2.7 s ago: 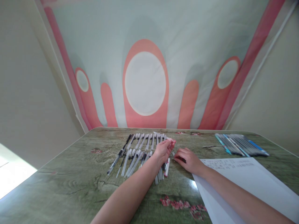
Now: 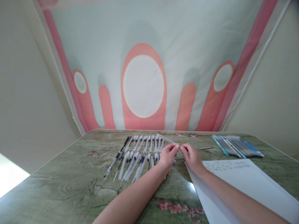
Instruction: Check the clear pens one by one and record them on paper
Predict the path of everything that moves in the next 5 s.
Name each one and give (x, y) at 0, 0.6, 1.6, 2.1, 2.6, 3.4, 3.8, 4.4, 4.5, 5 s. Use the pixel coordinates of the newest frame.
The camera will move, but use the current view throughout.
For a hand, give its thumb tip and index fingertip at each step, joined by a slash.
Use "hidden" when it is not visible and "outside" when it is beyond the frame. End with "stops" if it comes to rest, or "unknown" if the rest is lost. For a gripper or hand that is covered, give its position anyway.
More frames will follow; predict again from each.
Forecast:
right hand: (182, 148)/(181, 150) (185, 145)/(182, 153) (181, 148)/(181, 152) (182, 148)/(180, 152) (182, 148)/(180, 154) (183, 146)/(182, 153) (183, 146)/(181, 151) (182, 147)/(181, 154) (181, 146)/(181, 153) (184, 142)/(182, 147)

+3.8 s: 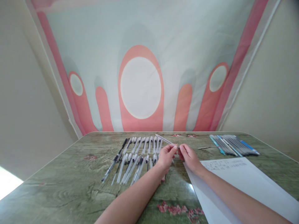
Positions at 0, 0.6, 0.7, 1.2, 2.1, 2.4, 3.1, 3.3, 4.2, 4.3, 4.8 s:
clear pen: (168, 141) (167, 141) (167, 140) (170, 139) (195, 139) (214, 147) (248, 157) (245, 157) (247, 157) (247, 157) (252, 158)
left hand: (178, 147)/(178, 148) (178, 147)/(179, 148) (178, 146)/(179, 149) (178, 144)/(179, 147) (210, 191)/(208, 180) (209, 191)/(207, 180) (208, 188)/(207, 180) stops
right hand: (181, 147)/(180, 152) (180, 147)/(179, 155) (179, 147)/(179, 154) (182, 142)/(180, 147) (187, 139)/(187, 140) (206, 148)/(206, 148) (234, 157)/(235, 161) (233, 158)/(234, 161) (234, 158)/(235, 161) (234, 158)/(235, 161) (235, 155)/(237, 159)

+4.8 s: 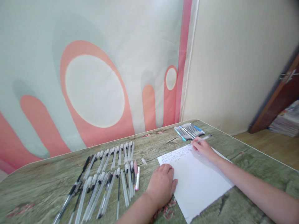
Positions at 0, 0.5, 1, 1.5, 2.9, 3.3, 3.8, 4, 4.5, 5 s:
clear pen: (201, 141) (178, 148) (167, 153) (167, 152) (166, 149) (166, 153) (165, 156) (165, 156) (165, 156) (165, 151)
left hand: (177, 181)/(176, 174) (178, 184)/(174, 178) (149, 169)/(151, 169) (145, 169)/(143, 169) (153, 167)/(149, 166) (151, 166)/(147, 165) (150, 165)/(146, 164) (150, 165)/(146, 164) (148, 164)/(146, 164) (150, 164)/(149, 163)
right hand: (192, 142)/(194, 145) (174, 146)/(171, 148) (161, 152)/(158, 154) (161, 152)/(158, 154) (163, 151)/(164, 150) (165, 150)/(163, 152) (162, 157)/(159, 156) (162, 156)/(159, 156) (160, 155)/(157, 156) (158, 157)/(157, 158)

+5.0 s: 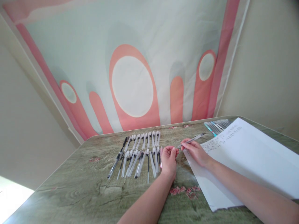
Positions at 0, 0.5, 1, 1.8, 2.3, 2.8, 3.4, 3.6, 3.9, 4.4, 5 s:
clear pen: (192, 140) (191, 140) (190, 141) (189, 141) (190, 141) (190, 141) (193, 139) (193, 139) (191, 141) (188, 141) (183, 142)
translucent pen cap: (169, 149) (169, 149) (169, 149) (169, 149) (169, 149) (169, 149) (169, 149) (169, 149) (169, 148) (168, 145) (166, 142)
left hand: (175, 148)/(174, 148) (176, 149)/(175, 149) (177, 149)/(175, 148) (178, 149)/(177, 150) (177, 148)/(179, 149) (178, 149)/(180, 151) (171, 143)/(173, 143) (167, 147)/(170, 145) (170, 152)/(173, 148) (169, 149)/(170, 145) (167, 144)/(165, 140)
right hand: (183, 144)/(182, 145) (183, 144)/(182, 147) (183, 145)/(182, 147) (182, 146)/(182, 149) (183, 144)/(183, 146) (183, 144)/(184, 147) (186, 141)/(186, 140) (186, 141)/(185, 140) (188, 137)/(184, 141) (187, 140)/(186, 140) (186, 141)/(182, 142)

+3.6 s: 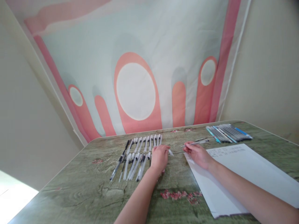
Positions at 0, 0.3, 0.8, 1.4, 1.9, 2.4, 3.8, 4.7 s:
clear pen: (195, 143) (193, 145) (190, 145) (185, 146) (185, 147) (185, 147) (182, 151) (184, 141)
translucent pen cap: (171, 152) (170, 151) (169, 149) (168, 146) (170, 146) (172, 148) (174, 153) (175, 142)
left hand: (168, 150)/(172, 149) (172, 156)/(175, 152) (170, 152)/(172, 148) (169, 148)/(167, 144) (171, 149)/(168, 145) (172, 150)/(171, 148) (176, 154)/(177, 153) (177, 152)/(176, 144)
right hand: (187, 145)/(187, 144) (190, 141)/(186, 144) (189, 144)/(187, 144) (188, 145)/(183, 145) (187, 145)/(182, 146) (187, 145)/(183, 146) (190, 143)/(186, 148) (194, 137)/(191, 138)

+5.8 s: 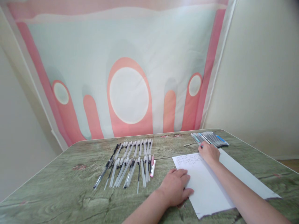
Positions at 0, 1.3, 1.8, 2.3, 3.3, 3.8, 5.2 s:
white and pink pen barrel: (153, 169) (153, 169) (153, 169) (153, 170) (163, 169) (164, 165) (161, 154)
pink pen cap: (152, 160) (152, 160) (152, 160) (152, 160) (159, 164) stops
left hand: (194, 194)/(193, 180) (160, 161)/(161, 161) (151, 160)/(151, 159) (153, 161)/(151, 160) (156, 165)/(153, 159) (149, 146)/(150, 146) (151, 143)/(152, 142)
right hand: (200, 147)/(202, 146) (161, 158)/(160, 160) (160, 161)/(158, 161) (159, 170)/(153, 170) (162, 166)/(162, 166) (164, 161)/(163, 159) (161, 155)/(159, 152)

